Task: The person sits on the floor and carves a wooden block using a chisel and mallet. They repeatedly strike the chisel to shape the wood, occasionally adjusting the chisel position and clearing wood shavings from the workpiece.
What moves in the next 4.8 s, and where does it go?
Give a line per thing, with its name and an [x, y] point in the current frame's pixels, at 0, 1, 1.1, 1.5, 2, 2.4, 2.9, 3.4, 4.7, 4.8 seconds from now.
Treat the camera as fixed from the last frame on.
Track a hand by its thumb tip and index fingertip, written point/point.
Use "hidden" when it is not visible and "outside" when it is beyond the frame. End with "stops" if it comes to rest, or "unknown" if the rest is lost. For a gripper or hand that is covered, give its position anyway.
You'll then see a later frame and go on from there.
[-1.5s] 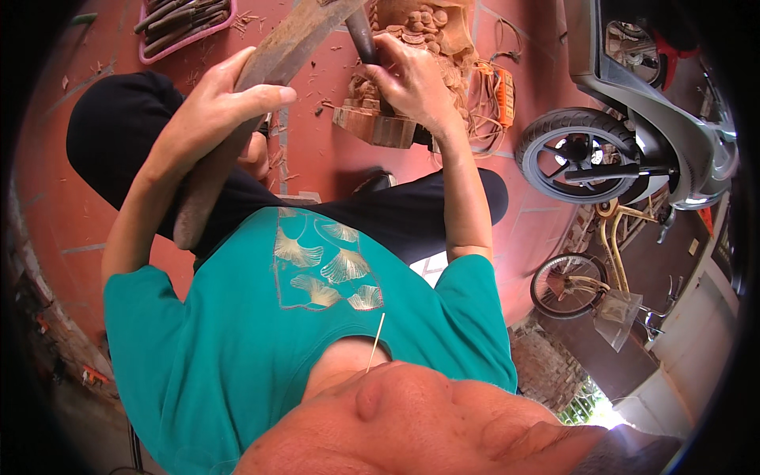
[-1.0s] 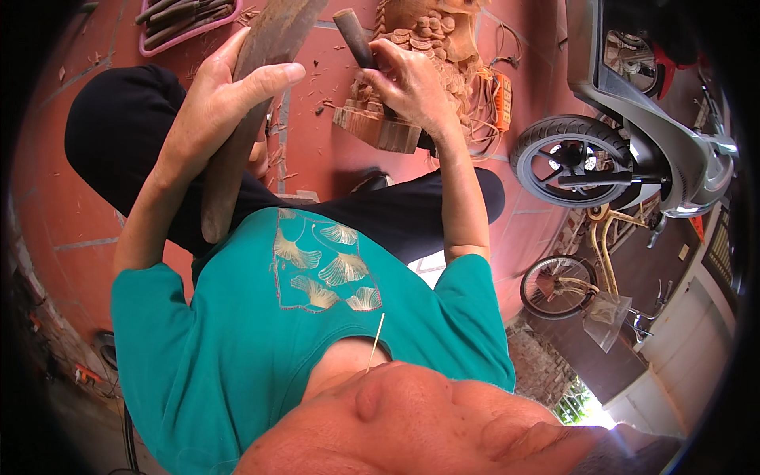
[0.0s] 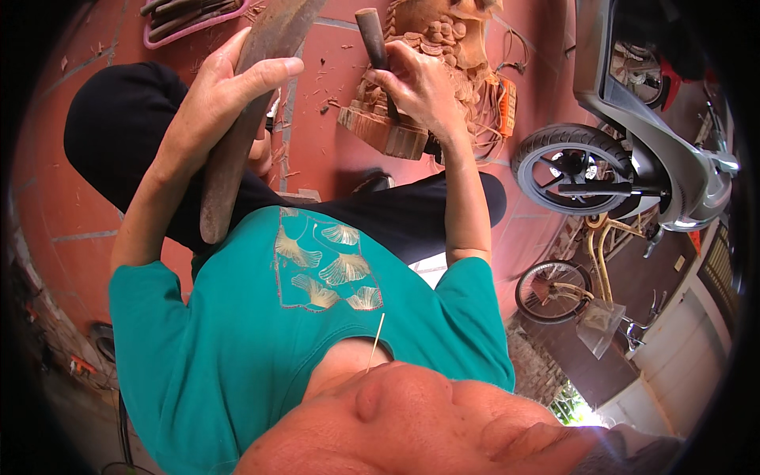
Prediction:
long wooden mallet: [254, 81] [258, 90] [251, 84] [259, 98] [269, 95] [273, 82] [277, 71] [280, 84] [281, 63] [276, 52]
dark-handled chisel: [381, 65] [366, 68] [365, 67] [361, 70] [363, 74] [399, 64] [376, 72] [370, 75] [399, 85] [400, 84]
left hand: [298, 64]/[294, 52] [297, 82]/[297, 72] [290, 63]/[286, 51] [298, 80]/[292, 76] [303, 86]/[296, 82] [308, 73]/[298, 70] [311, 74]/[303, 57] [297, 75]/[295, 56] [309, 88]/[311, 48] [305, 77]/[307, 38]
right hand: [370, 76]/[381, 60] [360, 77]/[368, 62] [357, 76]/[367, 62] [351, 81]/[362, 61] [353, 78]/[365, 60] [389, 73]/[394, 59] [364, 82]/[375, 62] [362, 83]/[370, 61] [387, 93]/[403, 72] [387, 93]/[403, 72]

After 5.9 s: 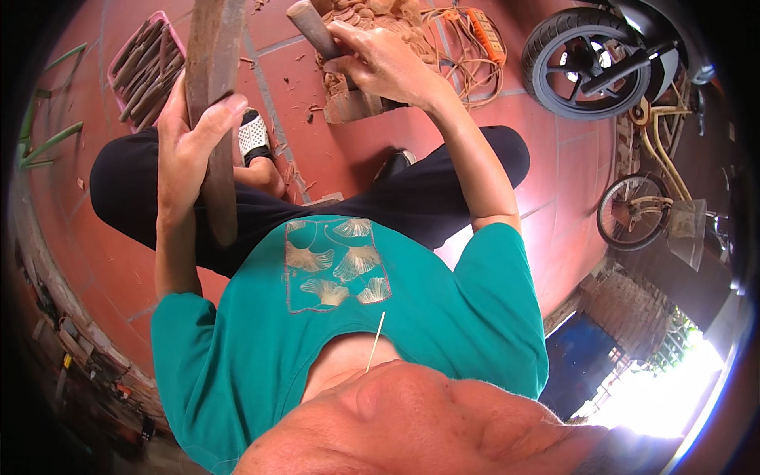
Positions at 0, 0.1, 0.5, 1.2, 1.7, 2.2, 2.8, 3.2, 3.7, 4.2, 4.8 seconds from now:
long wooden mallet: [209, 85] [239, 96] [235, 74] [365, 6] [388, 58] [375, 29] [370, 12] [376, 7] [387, 23] outside outside
dark-handled chisel: [331, 53] [334, 53] [436, 42] [435, 73] [419, 77] [415, 69] [421, 70] [415, 65] [404, 70] [421, 85] [433, 97]
left hand: [241, 102]/[239, 72] [262, 102]/[255, 69] [259, 86]/[254, 64] [398, 44]/outside [383, 89]/[460, 32] [385, 78]/outside [391, 61]/outside [418, 62]/outside [399, 68]/outside [349, 39]/outside [315, 29]/outside
right hand: [328, 67]/[328, 41] [330, 67]/[328, 41] [431, 34]/[436, 21] [417, 73]/[436, 60] [403, 68]/[427, 60] [397, 69]/[421, 63] [406, 71]/[424, 58] [398, 68]/[416, 55] [389, 68]/[407, 67] [401, 84]/[414, 72] [413, 94]/[431, 83]

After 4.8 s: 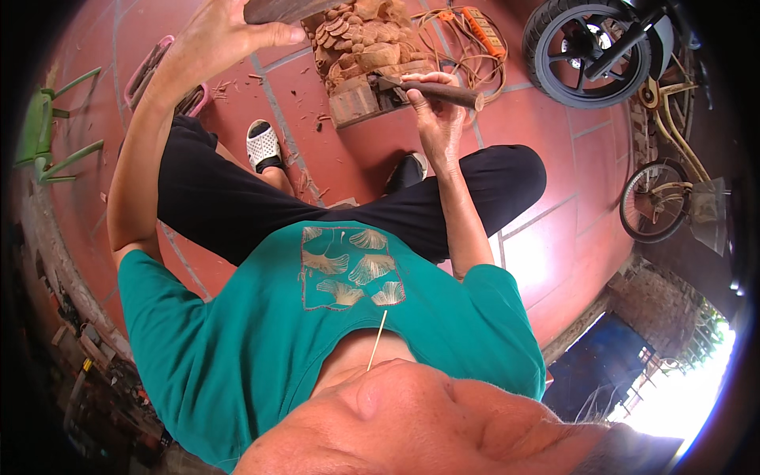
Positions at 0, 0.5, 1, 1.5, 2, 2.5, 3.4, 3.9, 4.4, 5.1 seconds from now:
long wooden mallet: [271, 9] [265, 11] [274, 9] [285, 9] [292, 11] [294, 14] [315, 21] [314, 21] [323, 23] [355, 61]
dark-handled chisel: [425, 90] [416, 104] [419, 89] [385, 93] [386, 105] [437, 104] [445, 94] [443, 82] [425, 80] [405, 83]
left hand: [292, 36]/outside [287, 36]/outside [293, 36]/outside [306, 39]/outside [311, 39]/outside [308, 42]/outside [310, 43]/outside [309, 43]/outside [340, 53]/outside [354, 86]/[434, 17]
right hand: [405, 89]/[421, 77] [399, 106]/[408, 97] [401, 91]/[407, 84] [384, 98]/[374, 79] [394, 103]/[380, 87] [404, 103]/[408, 98] [461, 79]/[447, 74] [448, 78]/[456, 58] [402, 78]/[419, 70] [380, 83]/[396, 67]

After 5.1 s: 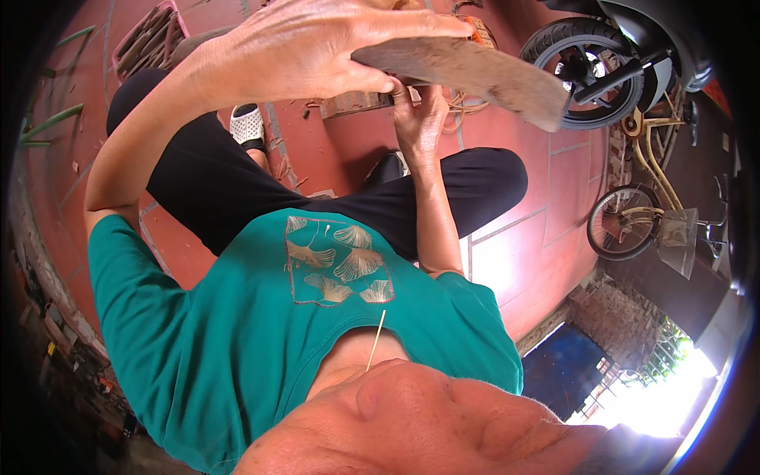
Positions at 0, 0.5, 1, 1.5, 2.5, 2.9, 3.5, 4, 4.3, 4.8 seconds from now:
long wooden mallet: [386, 55] [376, 11] [381, 5] [376, 4] [376, 9] [384, 17] [383, 23] [378, 19] [385, 47] [375, 21]
dark-handled chisel: [410, 83] [437, 92] [386, 113] [390, 121] [444, 95] [414, 81] [410, 76] [416, 72] [408, 74] [435, 100]
left hand: [376, 79]/[475, 31] [397, 46]/outside [392, 36]/outside [383, 33]/outside [381, 40]/outside [389, 50]/outside [399, 61]/outside [387, 59]/outside [371, 65]/[436, 8] [375, 49]/outside
right hand: [385, 80]/[403, 67] [420, 80]/[432, 75] [383, 118]/[381, 77] [391, 126]/[383, 89] [443, 96]/[446, 83] [394, 83]/[406, 79] [391, 76]/[404, 71] [396, 73]/[407, 64] [396, 78]/[403, 69] [419, 98]/[431, 88]

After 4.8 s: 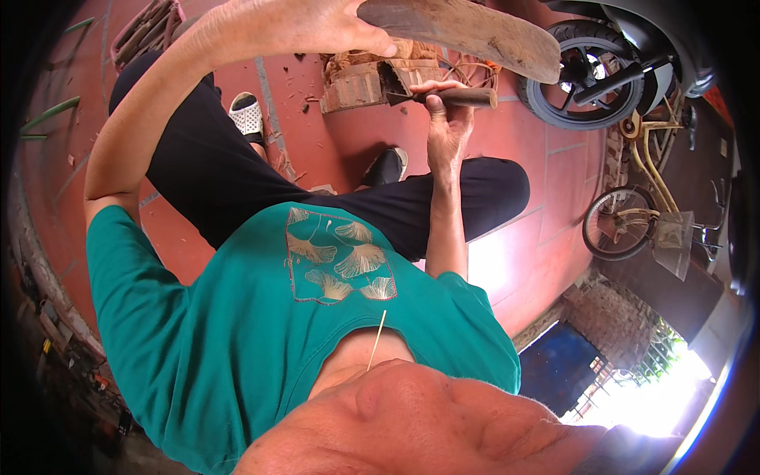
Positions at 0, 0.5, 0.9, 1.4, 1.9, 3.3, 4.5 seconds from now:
long wooden mallet: [386, 14] [407, 45] [403, 44] [382, 19] [405, 22] [397, 8] [395, 16]
dark-handled chisel: [439, 96] [425, 104] [432, 96] [436, 98] [420, 86] [413, 60] [447, 118]
left hand: [385, 43]/outside [402, 81]/[488, 21] [397, 82]/[478, 26] [374, 52]/outside [408, 66]/outside [402, 44]/outside [372, 31]/outside
right hand: [423, 94]/[435, 85] [406, 98]/[413, 91] [408, 93]/[424, 85] [418, 97]/[424, 90] [404, 87]/[410, 75] [393, 63]/[400, 52] [454, 114]/[467, 114]

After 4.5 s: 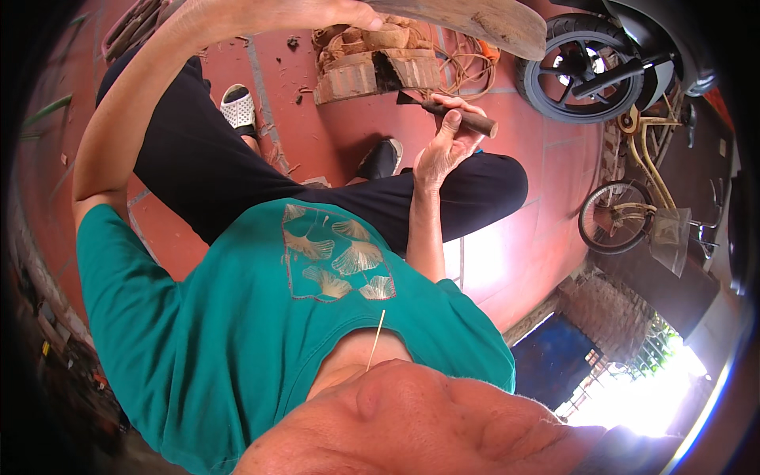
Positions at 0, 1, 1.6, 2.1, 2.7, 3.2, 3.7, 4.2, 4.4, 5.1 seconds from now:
long wooden mallet: [392, 5] [377, 16] [374, 16] [371, 13] [369, 14] [370, 10] outside [376, 5] [375, 4] [404, 35]
dark-handled chisel: [444, 110] [408, 124] [394, 109] [382, 115] [380, 116] [412, 124] [449, 87] [434, 77] [434, 78] [411, 71]
left hand: [367, 20]/outside [367, 37]/outside [368, 43]/outside [364, 43]/outside [360, 42]/outside [367, 42]/outside [371, 35]/outside [379, 45]/outside [381, 47]/outside [387, 67]/[477, 28]
right hand: [452, 106]/[464, 106] [395, 111]/[408, 104] [373, 93]/[386, 86] [370, 107]/[372, 104] [377, 114]/[386, 77] [391, 105]/[403, 97] [446, 80]/[458, 78] [419, 69]/[431, 68] [416, 69]/[428, 69] [397, 65]/[411, 62]

